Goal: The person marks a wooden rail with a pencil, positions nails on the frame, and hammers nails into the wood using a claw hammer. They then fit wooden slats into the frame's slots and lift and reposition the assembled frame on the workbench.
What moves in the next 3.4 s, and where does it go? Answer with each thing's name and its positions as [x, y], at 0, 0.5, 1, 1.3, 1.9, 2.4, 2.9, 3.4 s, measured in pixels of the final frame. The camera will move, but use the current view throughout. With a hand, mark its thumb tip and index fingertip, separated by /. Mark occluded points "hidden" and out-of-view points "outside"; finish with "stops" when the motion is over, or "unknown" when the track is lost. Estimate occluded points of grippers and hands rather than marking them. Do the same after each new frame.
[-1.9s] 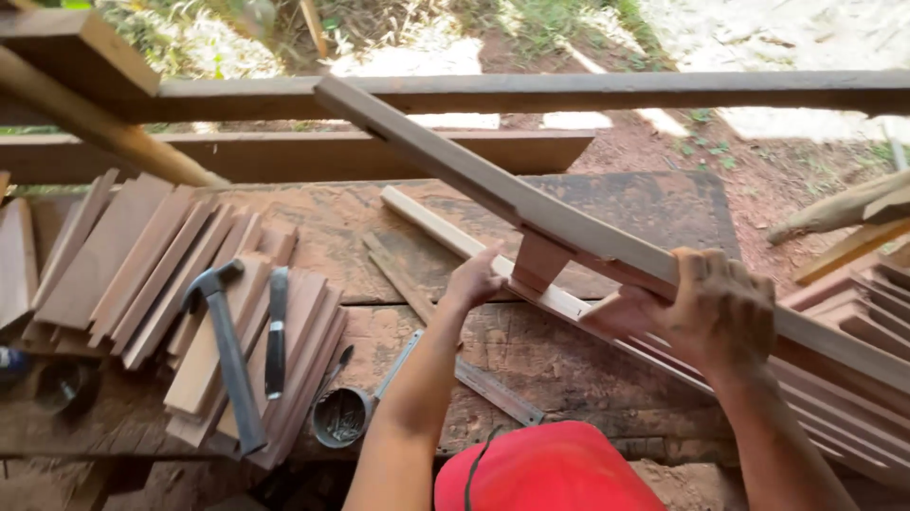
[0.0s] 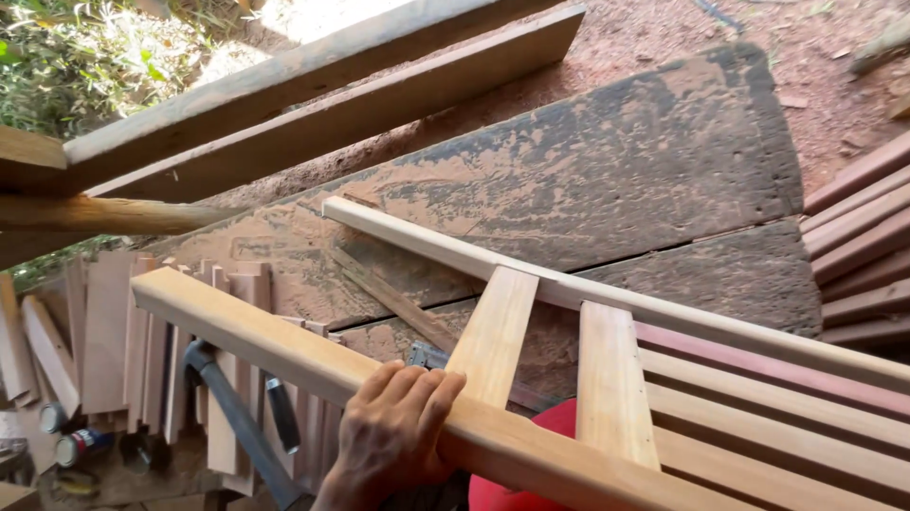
slatted wooden chair frame: [620, 390] [615, 394] [603, 381] [602, 371] [600, 275] [607, 246] [614, 237] [590, 279]
left hand: [462, 417]/[458, 373] [450, 418]/[451, 392] [443, 417]/[444, 397] [456, 403]/[430, 384] [488, 219]/[444, 155] [498, 172]/[447, 101] [403, 152]/[429, 98] [377, 205]/[390, 174]

